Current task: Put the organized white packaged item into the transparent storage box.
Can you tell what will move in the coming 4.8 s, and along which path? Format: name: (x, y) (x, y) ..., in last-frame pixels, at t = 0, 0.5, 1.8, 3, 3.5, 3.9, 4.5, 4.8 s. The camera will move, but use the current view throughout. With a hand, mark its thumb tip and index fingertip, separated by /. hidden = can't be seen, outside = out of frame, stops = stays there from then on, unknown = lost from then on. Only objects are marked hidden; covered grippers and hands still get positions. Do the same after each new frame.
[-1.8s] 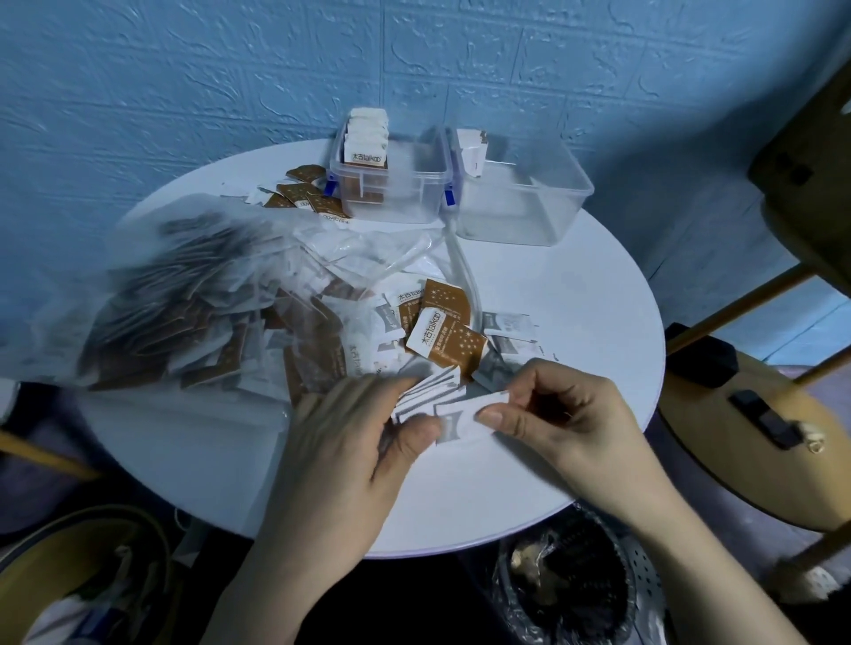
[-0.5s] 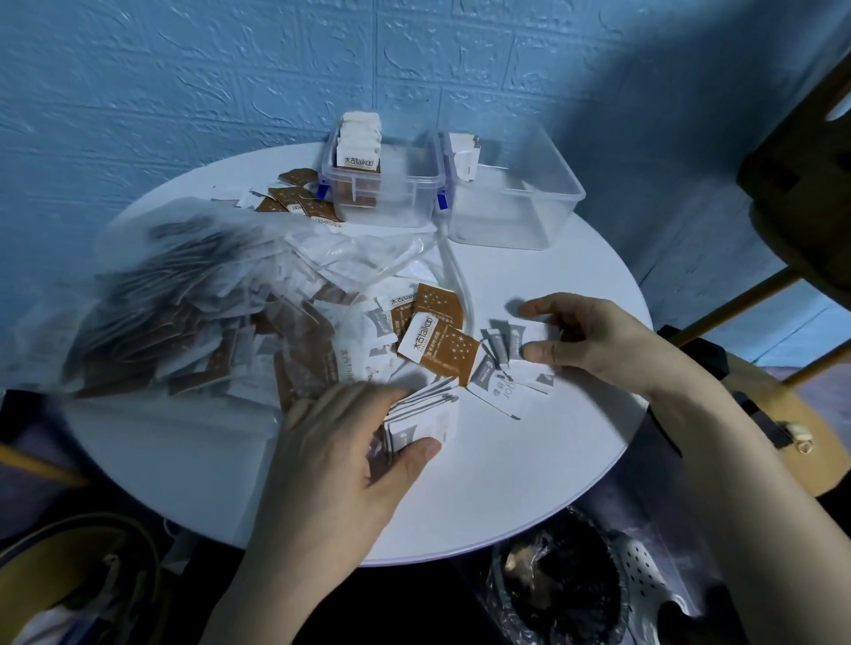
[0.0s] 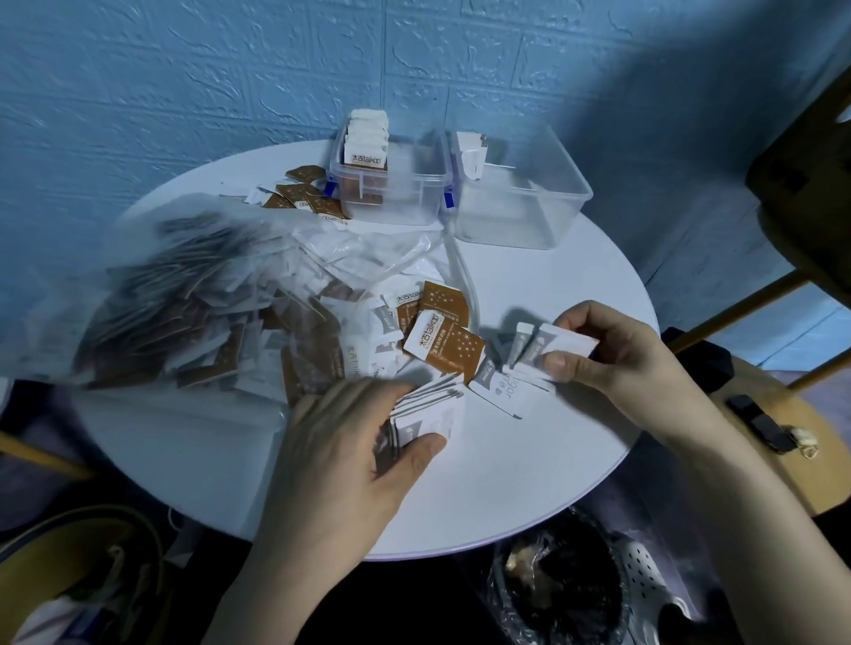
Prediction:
white sachet: (557, 350) (456, 414) hidden hidden hidden hidden hidden hidden
white sachet: (528, 370) (528, 370) (559, 355) (514, 422) hidden hidden hidden hidden
white sachet: (501, 388) (501, 388) (501, 388) (501, 388) (501, 388) (511, 347) (527, 411) (518, 411)
left hand: (444, 433)/(431, 380) (462, 432)/(426, 385) (442, 439)/(427, 392) (450, 439)/(423, 384) (453, 439)/(422, 392) (449, 438)/(423, 387) (456, 440)/(424, 390) (467, 440)/(424, 389)
right hand: (534, 359)/(555, 345) (451, 433)/(458, 396) (571, 342)/(570, 327) (518, 430)/(524, 413) (499, 373)/(509, 375) (488, 355)/(532, 342) (539, 403)/(533, 367) (524, 409)/(532, 392)

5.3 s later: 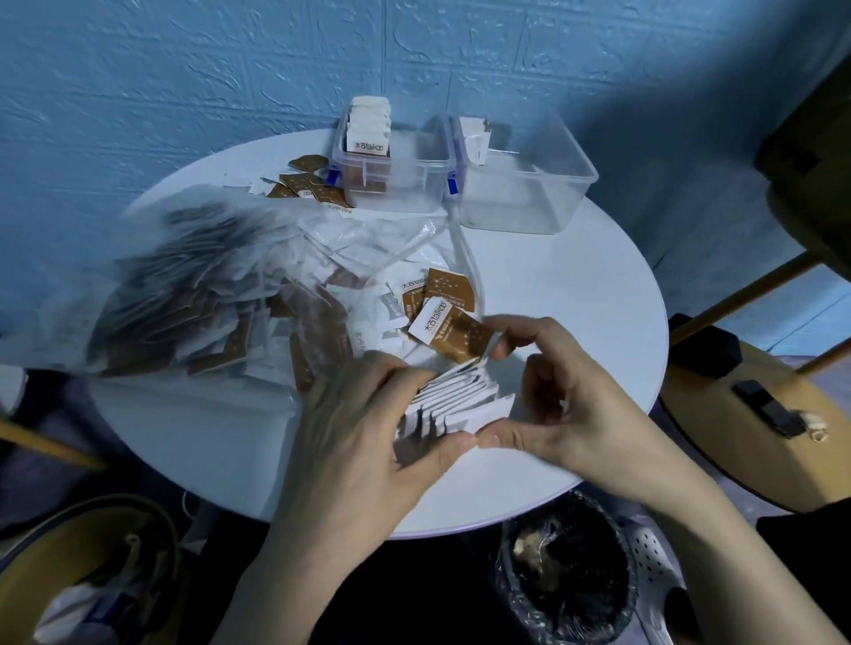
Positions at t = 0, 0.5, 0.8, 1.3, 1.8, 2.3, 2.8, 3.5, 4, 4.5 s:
stack of white sachets: (453, 400) (460, 395) (461, 390) (465, 399) (464, 400) (461, 406) (465, 402) (467, 401) (465, 399) (485, 372)
left hand: (473, 433)/(440, 376) (498, 420)/(450, 381) (489, 429)/(460, 348) (485, 439)/(454, 344) (473, 438)/(457, 371) (462, 442)/(439, 381) (461, 437)/(434, 386) (453, 431)/(420, 395) (462, 446)/(426, 405) (476, 418)/(441, 358)
right hand: (476, 442)/(480, 338) (477, 420)/(468, 372) (465, 431)/(466, 336) (470, 442)/(478, 334) (461, 434)/(464, 339) (454, 448)/(450, 381) (458, 449)/(458, 358) (461, 447)/(467, 347) (452, 436)/(441, 383) (471, 412)/(449, 354)

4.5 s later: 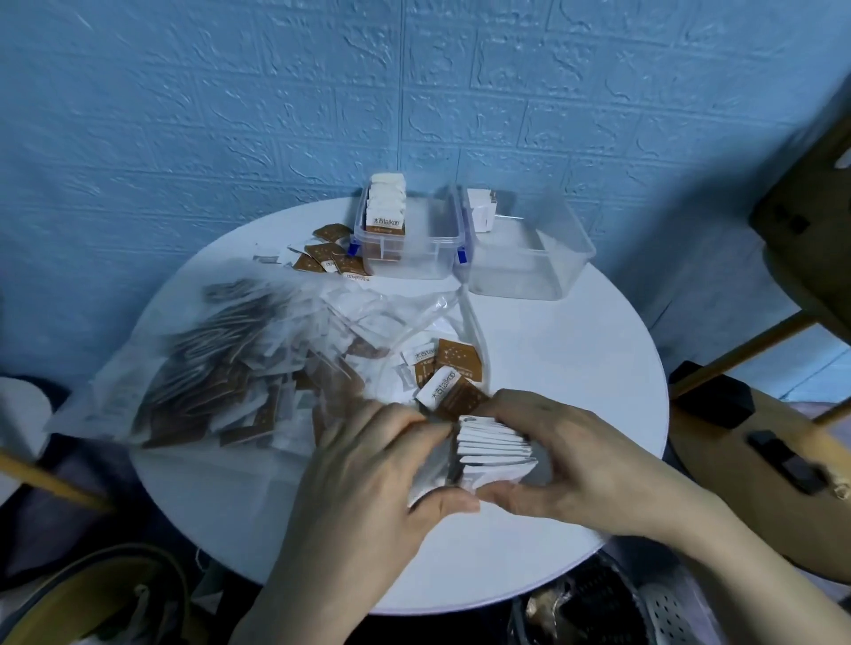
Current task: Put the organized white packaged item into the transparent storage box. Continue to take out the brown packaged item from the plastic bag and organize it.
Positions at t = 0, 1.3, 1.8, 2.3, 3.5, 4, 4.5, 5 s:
stack of white sachets: (493, 451) (482, 223) stops
left hand: (485, 498)/(453, 434) (476, 282)/(482, 242) (471, 292)/(480, 242) (474, 293)/(481, 242) (473, 295)/(483, 239) (472, 308)/(481, 244) (446, 291)/(447, 251) (336, 414)/(329, 368)
right hand: (480, 489)/(460, 433) (480, 242)/(485, 225) (477, 247)/(495, 234) (469, 247)/(472, 232) (466, 238)/(488, 238) (469, 237)/(492, 239) (490, 209)/(494, 183) (440, 424)/(444, 340)

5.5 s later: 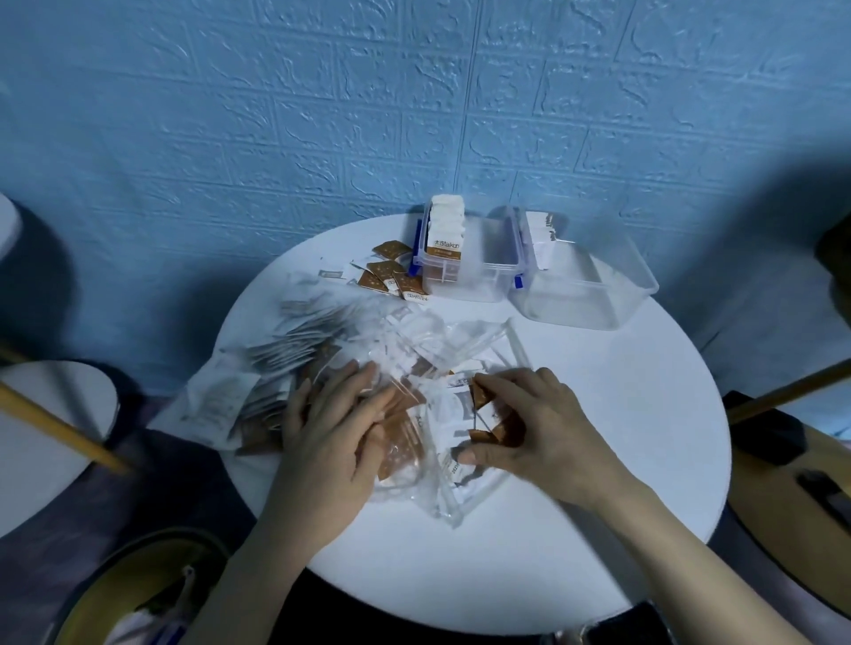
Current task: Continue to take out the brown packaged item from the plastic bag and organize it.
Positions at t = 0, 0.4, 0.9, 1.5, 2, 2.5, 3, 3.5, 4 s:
brown and white sugar sachet: (492, 426) (458, 426) (415, 427) (398, 439) (439, 446) (460, 468) (463, 472) (455, 467) (456, 467)
brown and white sugar sachet: hidden hidden hidden hidden (434, 403) (434, 403) (485, 411) (468, 407) (460, 410)
left hand: (377, 422)/(391, 387) (403, 445)/(384, 397) (327, 423)/(366, 375) (371, 435)/(352, 403) (360, 439)/(351, 408) (444, 466)/(406, 396) (480, 481)/(456, 430) (466, 498)/(454, 437) (467, 495)/(447, 448)
right hand: (458, 453)/(472, 377) (428, 467)/(428, 391) (425, 453)/(401, 389) (399, 456)/(372, 406) (473, 443)/(451, 419) (517, 463)/(488, 434) (518, 427)/(513, 398) (492, 410)/(499, 409) (462, 408)/(478, 406)

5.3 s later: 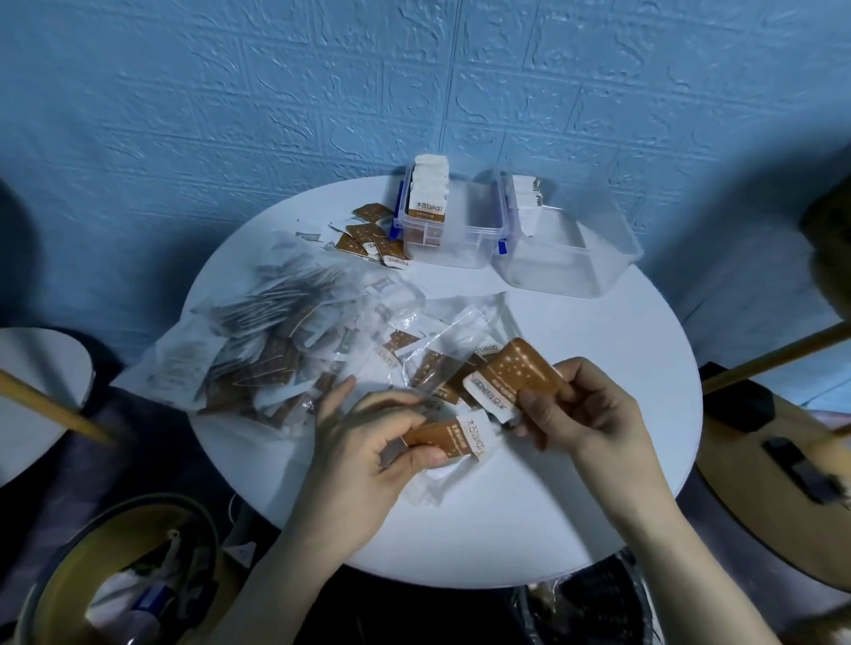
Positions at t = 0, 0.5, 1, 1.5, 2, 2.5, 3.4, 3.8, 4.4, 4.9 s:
brown and white sugar sachet: (449, 436) (451, 450) (445, 435) (444, 449) (469, 467) (477, 470) (501, 499) (509, 488) (504, 498) (502, 499)
brown and white sugar sachet: (515, 378) (468, 428) (465, 411) (460, 420) hidden hidden hidden hidden hidden hidden
brown and white sugar sachet: (460, 382) (460, 382) (452, 376) (457, 363) (482, 435) (489, 453) hidden hidden hidden hidden
brown and white sugar sachet: (578, 427) (578, 427) (578, 427) (578, 427) (578, 427) (578, 427) (578, 427) (588, 440) (554, 452) (550, 464)
left hand: (450, 448)/(443, 405) (450, 459)/(435, 412) (440, 444)/(432, 430) (448, 449)/(430, 433) (477, 468)/(441, 460) (489, 474)/(457, 452) (514, 518)/(488, 486) (529, 512)/(512, 451) (522, 514)/(493, 451) (521, 517)/(497, 459)
right hand: (525, 401)/(539, 406) (492, 433)/(479, 420) (463, 373)/(481, 353) (448, 379)/(462, 339) (481, 434)/(467, 428) (491, 493)/(494, 433) (573, 467)/(571, 444) (565, 446)/(568, 395) (552, 456)/(561, 464) (568, 509)/(529, 450)

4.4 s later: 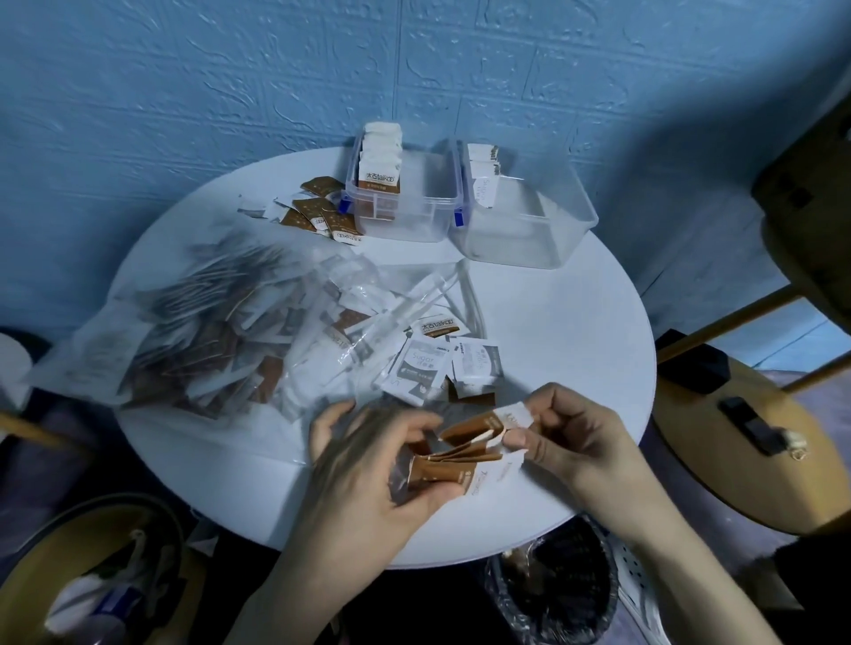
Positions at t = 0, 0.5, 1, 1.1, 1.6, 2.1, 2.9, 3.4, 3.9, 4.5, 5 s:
brown and white sugar sachet: (471, 395) (471, 395) (471, 395) (471, 395) (471, 395) (471, 395) (458, 392) (460, 383) (490, 399) (454, 398) (484, 390)
left hand: (472, 490)/(444, 428) (472, 493)/(449, 436) (472, 497)/(444, 450) (465, 501)/(442, 457) (464, 505)/(435, 456) (463, 501)/(442, 428) (464, 501)/(439, 432) (464, 499)/(438, 437) (464, 501)/(438, 444) (463, 494)/(439, 442) (467, 496)/(439, 436)
right hand: (503, 429)/(513, 436) (519, 481)/(480, 425) (484, 495)/(453, 414) (474, 503)/(453, 423) (483, 422)/(474, 380) (462, 378)/(461, 347) (455, 393)/(461, 373) (438, 380)/(443, 317) (492, 393)/(493, 387) (470, 410)/(461, 395) (517, 390)/(526, 403)

